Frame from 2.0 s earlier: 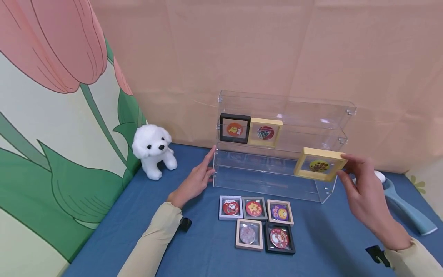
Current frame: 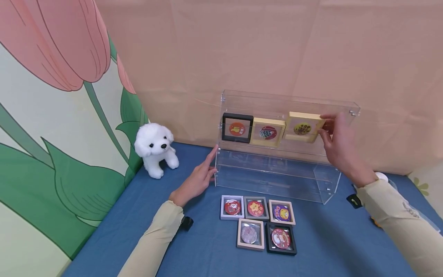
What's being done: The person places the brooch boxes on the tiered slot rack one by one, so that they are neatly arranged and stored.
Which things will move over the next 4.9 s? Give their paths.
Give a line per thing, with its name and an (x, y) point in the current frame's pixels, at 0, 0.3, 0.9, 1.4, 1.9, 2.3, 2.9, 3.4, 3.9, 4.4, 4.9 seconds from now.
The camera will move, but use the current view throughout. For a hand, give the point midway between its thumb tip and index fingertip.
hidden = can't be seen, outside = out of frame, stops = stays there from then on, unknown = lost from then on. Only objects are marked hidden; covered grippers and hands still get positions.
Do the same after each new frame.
yellow brooch box with yellow badge: (302, 128) (299, 137) stops
pale pink brooch box with purple badge: (282, 212) (282, 212) (282, 212) (282, 212) (282, 212) (282, 212) (282, 212) (282, 212) (282, 212) (283, 212) (293, 212)
right hand: (317, 122) (313, 130) (318, 126) (316, 143) (313, 175) (309, 194) (311, 214) (303, 218) (291, 214) (286, 212) (297, 213)

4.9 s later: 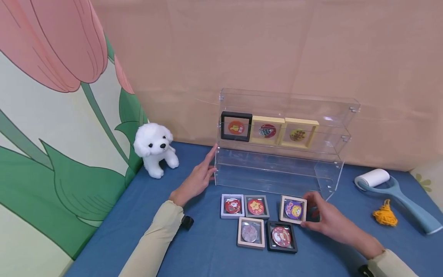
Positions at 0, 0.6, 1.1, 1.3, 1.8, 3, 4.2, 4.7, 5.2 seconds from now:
pale pink brooch box with purple badge: (293, 210) (293, 208) (292, 199) (288, 196) (275, 186) (248, 159) (233, 140) (230, 155) (230, 156)
right hand: (298, 211) (300, 207) (299, 197) (295, 194) (283, 185) (255, 159) (239, 139) (234, 153) (235, 152)

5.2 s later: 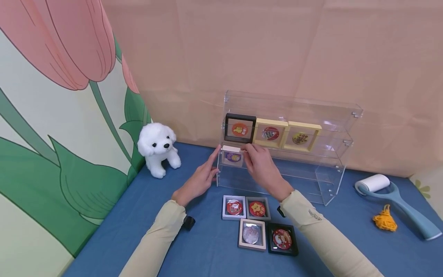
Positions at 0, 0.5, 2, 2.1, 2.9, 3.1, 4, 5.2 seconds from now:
right hand: (238, 154) (247, 152) (271, 190) (274, 193) (292, 219) (297, 225) (297, 241) (289, 237)

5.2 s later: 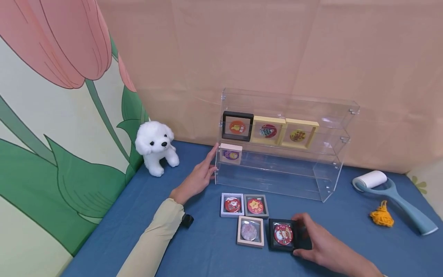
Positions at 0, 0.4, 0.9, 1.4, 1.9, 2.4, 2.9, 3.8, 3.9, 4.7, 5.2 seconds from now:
black brooch box with dark red badge: (283, 235) (284, 235) (283, 235) (283, 235) (285, 228) (280, 213) (274, 193) (263, 165) (263, 162) (257, 142) (254, 151)
right hand: (287, 234) (288, 235) (288, 234) (289, 229) (291, 223) (288, 212) (282, 194) (271, 165) (271, 161) (264, 141) (260, 148)

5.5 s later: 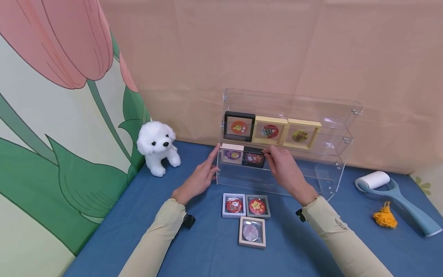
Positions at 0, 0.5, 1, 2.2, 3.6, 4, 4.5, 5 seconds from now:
gray brooch box with star badge: (258, 206) (258, 206) (258, 206) (258, 206) (258, 206) (259, 206) (265, 205) (266, 204)
right hand: (262, 154) (265, 153) (274, 165) (281, 211) (262, 206) (263, 207) (270, 206) (272, 203)

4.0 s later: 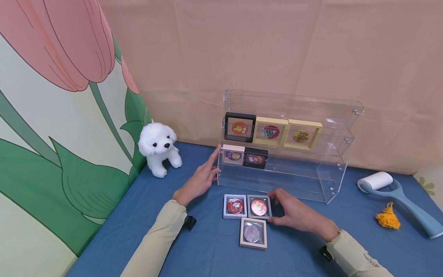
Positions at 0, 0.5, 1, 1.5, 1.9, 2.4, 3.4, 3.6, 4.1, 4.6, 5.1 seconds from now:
gray brooch box with star badge: (260, 207) (266, 206) (267, 205) (268, 201) (269, 198) (270, 195) (282, 169) (284, 160) (284, 149) (282, 148) (278, 162)
right hand: (264, 207) (271, 207) (273, 204) (274, 198) (275, 196) (277, 193) (291, 171) (293, 161) (293, 148) (290, 148) (284, 160)

